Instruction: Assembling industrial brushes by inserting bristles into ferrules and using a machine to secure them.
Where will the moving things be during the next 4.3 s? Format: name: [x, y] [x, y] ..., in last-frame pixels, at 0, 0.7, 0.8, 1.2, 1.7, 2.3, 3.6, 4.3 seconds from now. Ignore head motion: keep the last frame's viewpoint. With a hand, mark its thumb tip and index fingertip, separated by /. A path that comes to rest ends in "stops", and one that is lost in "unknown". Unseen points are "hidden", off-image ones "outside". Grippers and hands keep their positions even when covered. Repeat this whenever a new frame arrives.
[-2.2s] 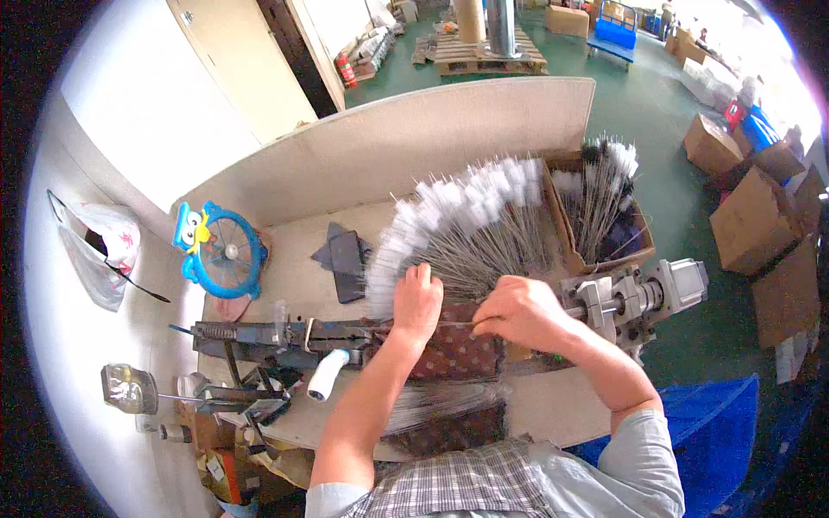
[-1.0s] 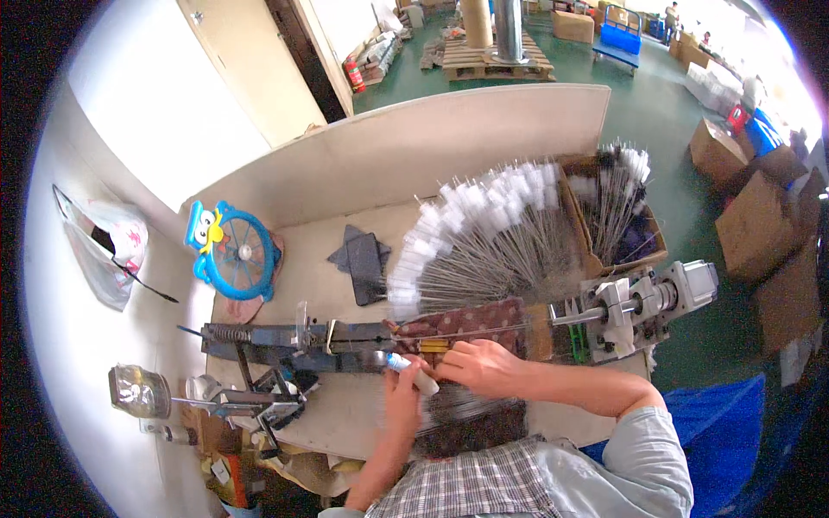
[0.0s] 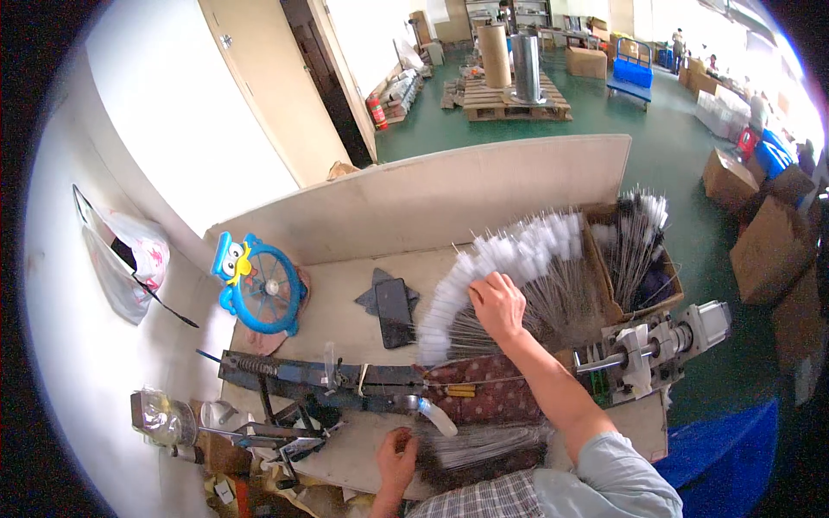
small yellow comb tool: [460, 390] [460, 390] [460, 390] [460, 390] [462, 389] [495, 370] [454, 382] hidden
tuft of white bristles: hidden hidden hidden hidden [332, 428] hidden [437, 386] [436, 385]
left hand: [413, 440]/[406, 432] [400, 457]/[395, 450] [394, 459]/[390, 452] [379, 442]/[378, 435] [333, 431]/[344, 434] [426, 429]/[431, 430] [437, 382]/[460, 383] [438, 388]/[439, 386]
right hand: [472, 291]/[478, 291] [477, 308]/[485, 299] [478, 312]/[486, 304] [484, 330]/[482, 316] [467, 393]/[470, 379] [512, 369]/[506, 358] [456, 380]/[457, 370] [461, 393]/[455, 381]

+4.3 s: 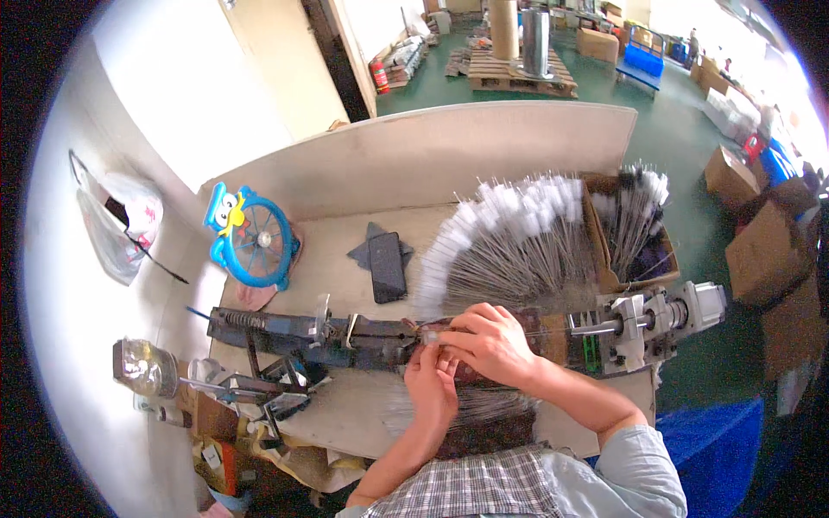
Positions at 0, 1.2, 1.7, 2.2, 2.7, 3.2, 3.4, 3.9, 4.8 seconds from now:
white lever handle: [432, 372] [432, 372] [432, 372] [432, 372] [432, 372] [439, 375] [408, 353] [382, 368] [382, 368]
wire brush stem: [538, 332] [538, 332] [496, 338] [499, 338] [499, 338] [499, 338] [499, 338] [523, 359] hidden
wire brush stem: hidden hidden hidden hidden hidden hidden hidden [552, 265] [540, 327]
tuft of white bristles: [430, 337] [429, 336] [438, 343] [452, 338] [452, 338] [452, 338] [452, 338] hidden hidden
left hand: [430, 345]/[431, 343] [441, 340]/[438, 338] [402, 349]/[437, 336] [393, 387]/[400, 377] [247, 428]/[262, 429] [425, 378]/[430, 371] [404, 351]/[418, 354] [493, 390]/[504, 395] [419, 399]/[417, 393]
right hand: [454, 351]/[449, 337] [456, 350]/[452, 334] [477, 353]/[477, 346] [513, 377]/[513, 368] [543, 388]/[540, 381] [548, 390]/[533, 381] [547, 395]/[536, 385] [622, 305]/[612, 295] [447, 344]/[451, 339]

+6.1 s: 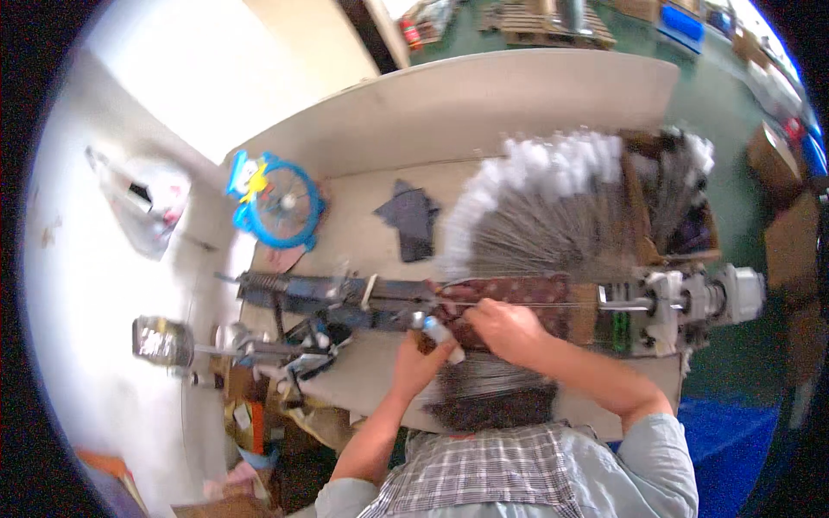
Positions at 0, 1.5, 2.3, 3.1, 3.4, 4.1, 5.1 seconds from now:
small yellow comb tool: hidden [509, 316] [473, 307] hidden hidden hidden hidden
tuft of white bristles: hidden [496, 303] [447, 307] [448, 304] [444, 305] [438, 304] [448, 304]
left hand: [449, 338]/[436, 334] [488, 308]/[493, 308] [446, 308]/[475, 313] [453, 308]/[456, 301] [454, 308]/[455, 302] [450, 309]/[458, 303] [462, 306]/[458, 304]
right hand: [481, 331]/[472, 318] [526, 317]/[523, 304] [470, 302]/[472, 294] [474, 318]/[467, 303] [469, 319]/[464, 301] [467, 318]/[459, 298] [478, 315]/[473, 299]

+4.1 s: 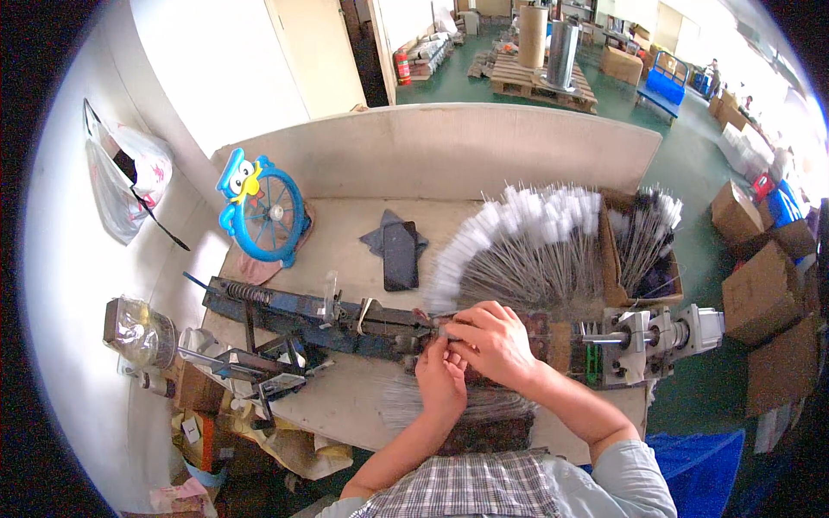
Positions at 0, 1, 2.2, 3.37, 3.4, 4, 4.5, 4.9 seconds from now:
white lever handle: [438, 364] [438, 364] [438, 364] [456, 371] [459, 370] [398, 360] stops
wire brush stem: [547, 334] [547, 334] [547, 334] [547, 334] [547, 334] [547, 334] [503, 339] hidden
wire brush stem: hidden hidden hidden hidden hidden hidden [529, 273] [485, 341]
tuft of white bristles: [442, 330] [452, 331] [473, 331] [473, 331] [473, 331] [473, 331] [474, 348] hidden
left hand: [438, 339]/[446, 335] [450, 337]/[446, 335] [338, 378]/[349, 376] [456, 356]/[460, 365] [458, 354]/[463, 366] [463, 414]/[477, 425] [549, 333]/[553, 320] [485, 378]/[487, 362]
right hand: [458, 347]/[452, 329] [469, 345]/[467, 329] [505, 391]/[505, 380] [536, 399]/[530, 388] [535, 400]/[529, 388] [646, 349]/[639, 333] [584, 318]/[578, 308] [499, 350]/[501, 342]

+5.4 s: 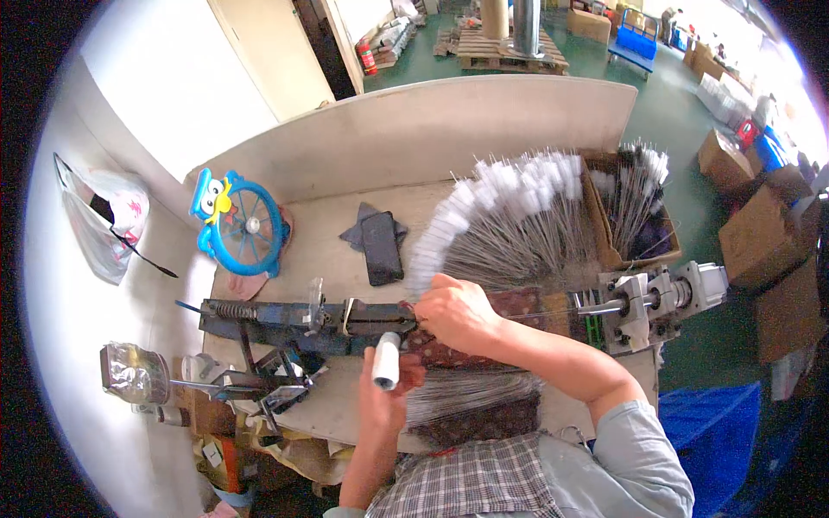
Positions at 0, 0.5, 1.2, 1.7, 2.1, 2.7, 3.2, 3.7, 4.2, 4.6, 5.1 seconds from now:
white lever handle: [386, 360] [437, 353] [425, 355] stops
small yellow comb tool: hidden hidden [455, 337] [467, 350] [482, 319] [463, 309] [452, 321] hidden hidden hidden hidden
wire brush stem: [505, 317] [543, 313] stops
tuft of white bristles: hidden hidden [316, 374] [313, 372] [467, 317] [443, 317] [429, 322] [442, 317] [435, 318] [426, 323] [433, 321]
left hand: [369, 351]/[399, 348] [437, 348]/[439, 345] [316, 379]/[327, 380] [316, 382]/[320, 385] [464, 327]/[472, 329] [432, 327]/[438, 330] [432, 325]/[458, 331] [424, 324]/[433, 320] [442, 324]/[438, 323] [432, 327]/[436, 323] [440, 325]/[439, 320]
right hand: [429, 323]/[431, 321] [451, 327]/[444, 317] [474, 343]/[458, 333] [486, 348]/[468, 337] [498, 320]/[492, 308] [479, 307]/[475, 295] [454, 316]/[452, 309] [446, 330]/[443, 306] [462, 332]/[453, 315] [454, 336]/[445, 316] [461, 333]/[454, 312]

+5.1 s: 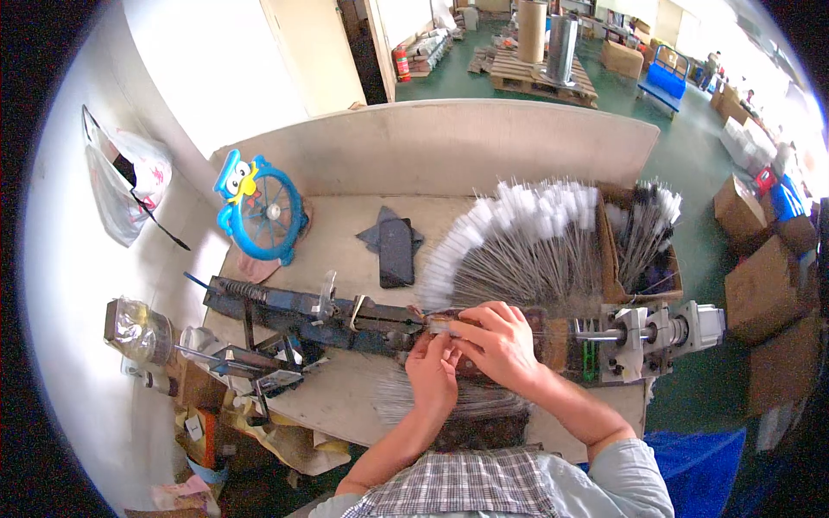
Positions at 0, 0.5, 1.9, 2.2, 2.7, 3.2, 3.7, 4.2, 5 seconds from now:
white lever handle: [425, 361] [425, 361] [425, 361] [436, 352] [357, 351] [357, 351] [357, 351] [433, 360] [427, 361]
wire brush stem: [547, 334] [499, 339] [508, 334] [508, 334] [508, 334] hidden hidden hidden hidden
wire brush stem: hidden hidden hidden hidden [569, 266] [511, 329] [508, 334] [538, 333] [538, 333]
tuft of white bristles: [439, 328] [442, 337] [465, 333] [465, 333] [465, 333] hidden hidden hidden hidden
left hand: [442, 335]/[441, 330] [402, 335]/[438, 326] [357, 384]/[366, 380] [453, 352]/[468, 358] [526, 380]/[524, 370] [489, 309]/[493, 292] [357, 353]/[385, 363] [435, 356]/[436, 361] [302, 369]/[314, 371]
right hand: [461, 345]/[458, 324] [480, 348]/[482, 340] [517, 389]/[517, 380] [540, 395]/[533, 385] [622, 325]/[614, 311] [549, 335]/[551, 330] [429, 328]/[432, 328] [446, 328]/[445, 321] [468, 353]/[463, 348]

